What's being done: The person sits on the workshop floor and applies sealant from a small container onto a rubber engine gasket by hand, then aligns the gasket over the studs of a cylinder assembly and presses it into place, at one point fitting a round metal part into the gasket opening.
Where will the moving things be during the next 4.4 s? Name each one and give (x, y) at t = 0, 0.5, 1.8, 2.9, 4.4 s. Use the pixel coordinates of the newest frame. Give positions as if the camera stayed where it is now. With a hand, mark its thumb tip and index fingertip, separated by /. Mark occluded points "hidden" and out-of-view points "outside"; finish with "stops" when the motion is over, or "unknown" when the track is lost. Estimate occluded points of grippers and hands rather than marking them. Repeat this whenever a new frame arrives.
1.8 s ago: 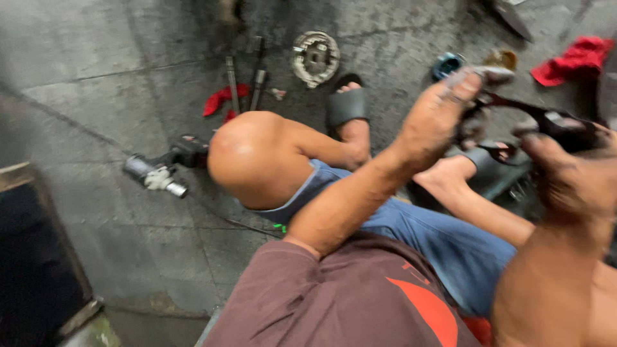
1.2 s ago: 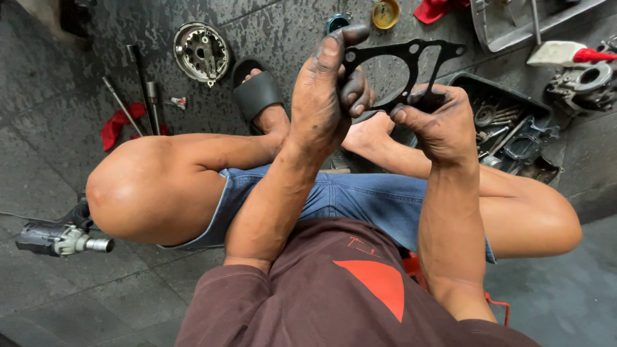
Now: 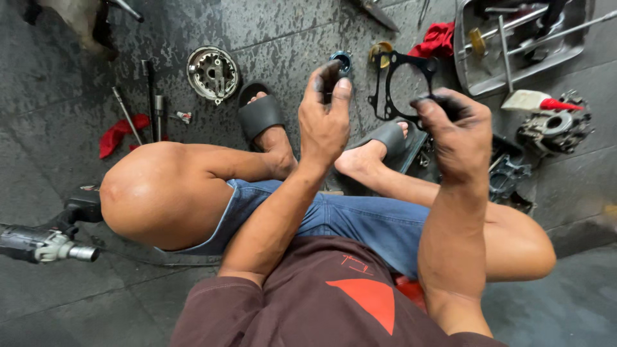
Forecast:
black engine gasket: (403, 87) (406, 90) (394, 94) (361, 62) outside
left hand: (345, 82)/(339, 66) (347, 79)/(380, 80) (351, 85)/(371, 69) (308, 71)/(319, 33) (35, 6)/outside
right hand: (423, 104)/(420, 102) (445, 101)/(450, 92) (378, 130)/(378, 83) (384, 113)/outside outside

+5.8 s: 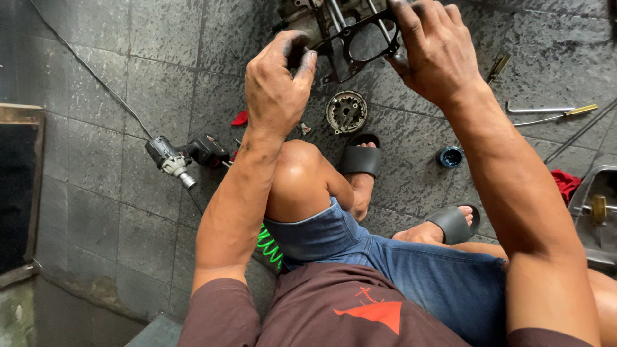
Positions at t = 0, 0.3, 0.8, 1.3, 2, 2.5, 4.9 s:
left hand: (313, 52)/(304, 36) (314, 55)/(303, 41) (310, 55)/(298, 42) (310, 56)/(299, 42) (330, 52)/(319, 31) (340, 42)/(334, 17) unknown
right hand: (395, 60)/outside (392, 59)/(400, 1) (390, 59)/(398, 6) (386, 60)/(397, 4) (385, 53)/(392, 8) (389, 32)/(403, 21) (346, 66)/(364, 71)

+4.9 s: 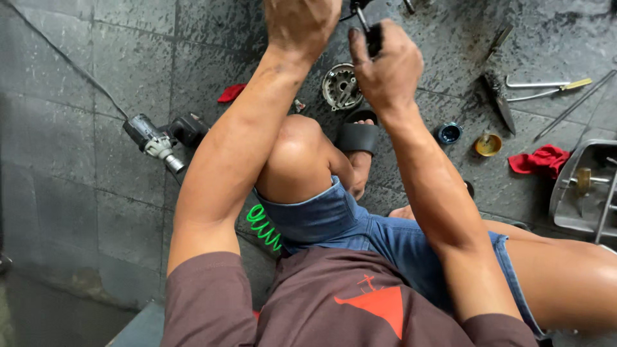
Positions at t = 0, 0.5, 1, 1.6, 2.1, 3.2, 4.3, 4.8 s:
metal timing chain: hidden hidden hidden hidden (320, 17) (327, 9) outside outside
right hand: (357, 28)/(375, 34) (390, 18)/(393, 46) outside/(399, 21) (351, 48)/(359, 33) (343, 28)/(347, 18) (365, 43)/(355, 25) (367, 39)/(368, 38) (373, 7)/(365, 11)

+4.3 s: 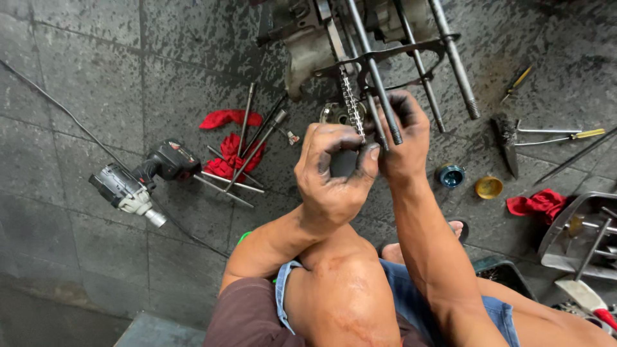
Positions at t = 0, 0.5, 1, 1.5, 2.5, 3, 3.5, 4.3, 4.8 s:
black engine gasket: (395, 62) (386, 34) (379, 13) (370, 3) hidden hidden hidden hidden hidden
left hand: (376, 147)/(355, 135) (372, 167)/(349, 144) (383, 163)/(363, 133) (379, 165)/(359, 135) (351, 151)/(343, 129) (375, 186)/(383, 168) (434, 262)/(436, 239) (414, 216)/(436, 201) (403, 192)/(420, 176)
right hand: (377, 107)/(377, 102) (385, 64)/(376, 68) (392, 46)/(369, 53) (380, 39)/(364, 45) (385, 136)/(380, 129) (512, 323)/(525, 321) outside outside (459, 333)/outside

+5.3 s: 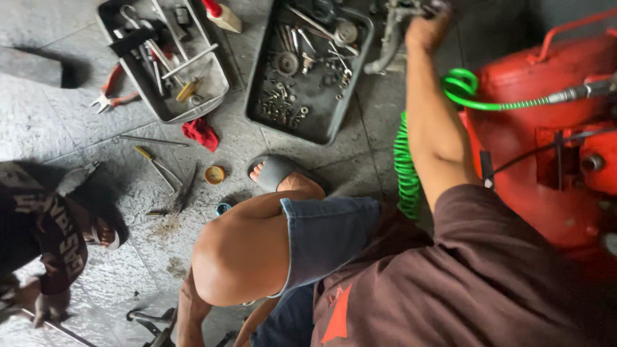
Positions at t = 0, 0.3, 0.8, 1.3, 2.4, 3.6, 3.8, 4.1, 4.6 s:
metal cylinder block with hose: (402, 27) (389, 36) (376, 40) (376, 42) (382, 41) (377, 45) (375, 40) stops
left hand: (216, 272)/(204, 256) (216, 273)/(206, 261) (217, 277)/(204, 265) (217, 279)/(204, 267) (216, 278)/(201, 269) (212, 275)/(202, 265) (215, 274)/(201, 270) (219, 276)/(206, 274) (222, 292)/(211, 291)
right hand: outside (412, 3)/outside (393, 11)/outside (392, 10)/outside (408, 4)/(412, 7) outside (397, 6)/outside (357, 69)/(374, 39) (307, 109)/(307, 90)

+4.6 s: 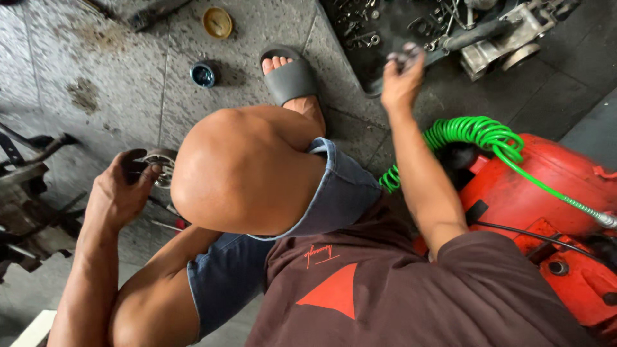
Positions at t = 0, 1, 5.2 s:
right hand: (389, 44)/(410, 24) (381, 29)/(393, 7) (399, 32)/(402, 9)

